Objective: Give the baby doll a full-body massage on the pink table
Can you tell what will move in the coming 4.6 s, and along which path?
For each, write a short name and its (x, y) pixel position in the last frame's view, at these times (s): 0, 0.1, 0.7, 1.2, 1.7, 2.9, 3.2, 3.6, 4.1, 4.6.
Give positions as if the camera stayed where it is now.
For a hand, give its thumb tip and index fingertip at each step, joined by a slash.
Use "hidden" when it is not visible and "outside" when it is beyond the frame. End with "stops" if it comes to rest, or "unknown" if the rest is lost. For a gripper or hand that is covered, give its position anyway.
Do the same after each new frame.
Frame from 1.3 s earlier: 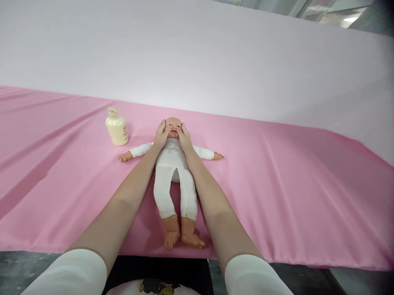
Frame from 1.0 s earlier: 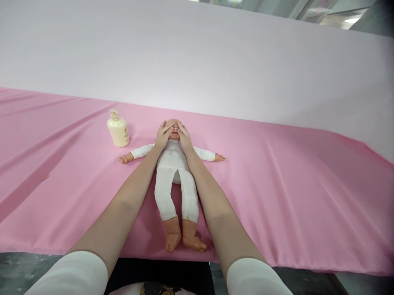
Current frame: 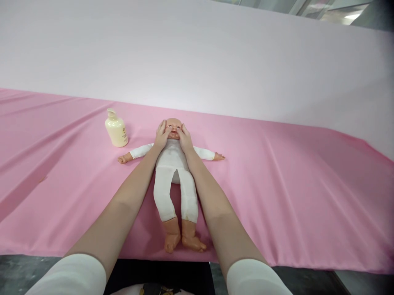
left hand: (172, 126)/(168, 119) (172, 125)/(171, 121) (172, 126)/(170, 120) (172, 125)/(169, 119) (171, 125)/(171, 121) (164, 123)/(167, 122) (170, 125)/(166, 121) (169, 125)/(166, 122) (173, 127)/(166, 121) (174, 129)/(166, 121)

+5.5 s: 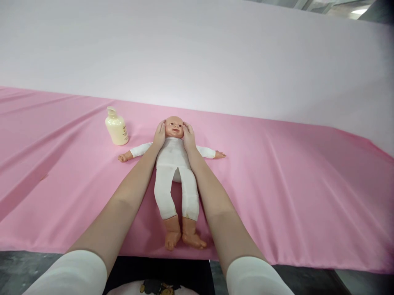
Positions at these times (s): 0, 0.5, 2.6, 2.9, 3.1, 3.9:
left hand: (166, 121)/(167, 119) (172, 126)/(166, 119) (168, 122)/(168, 118) unknown

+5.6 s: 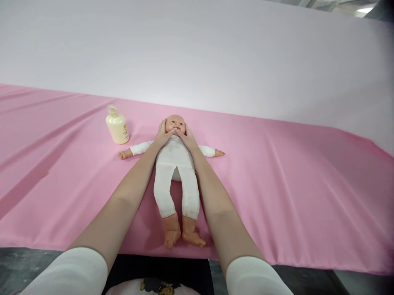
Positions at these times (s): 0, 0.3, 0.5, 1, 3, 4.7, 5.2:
left hand: (176, 128)/(167, 118) (173, 125)/(166, 118) (169, 123)/(166, 119) (168, 123)/(167, 117) (166, 121)/(167, 118) (169, 123)/(167, 118) (173, 132)/(172, 118)

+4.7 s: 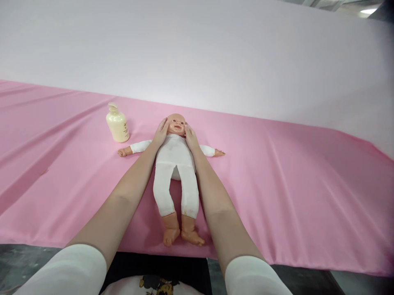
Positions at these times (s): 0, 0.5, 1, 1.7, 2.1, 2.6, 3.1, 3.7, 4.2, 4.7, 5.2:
left hand: (170, 122)/(168, 117) (174, 131)/(172, 117) (170, 133)/(171, 116) (172, 124)/(166, 117) (170, 124)/(170, 117) (159, 119)/(159, 116) (110, 105)/(116, 107) (157, 111)/(160, 105) (183, 133)/(198, 137) unknown

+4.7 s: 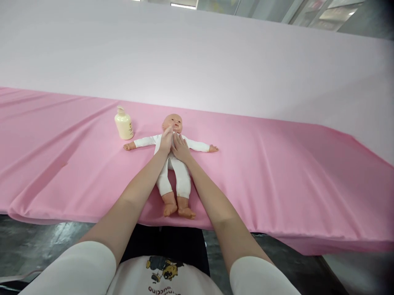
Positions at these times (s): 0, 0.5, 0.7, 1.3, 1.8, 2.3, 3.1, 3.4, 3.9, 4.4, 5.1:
right hand: (170, 145)/(172, 134) (176, 147)/(180, 136) (176, 147)/(181, 139) (180, 157)/(179, 149) (165, 145)/(161, 143) (171, 144)/(173, 136) (169, 163)/(164, 154) (168, 160)/(165, 163) (171, 156)/(168, 161) (174, 153)/(172, 143) (194, 144)/(199, 140)

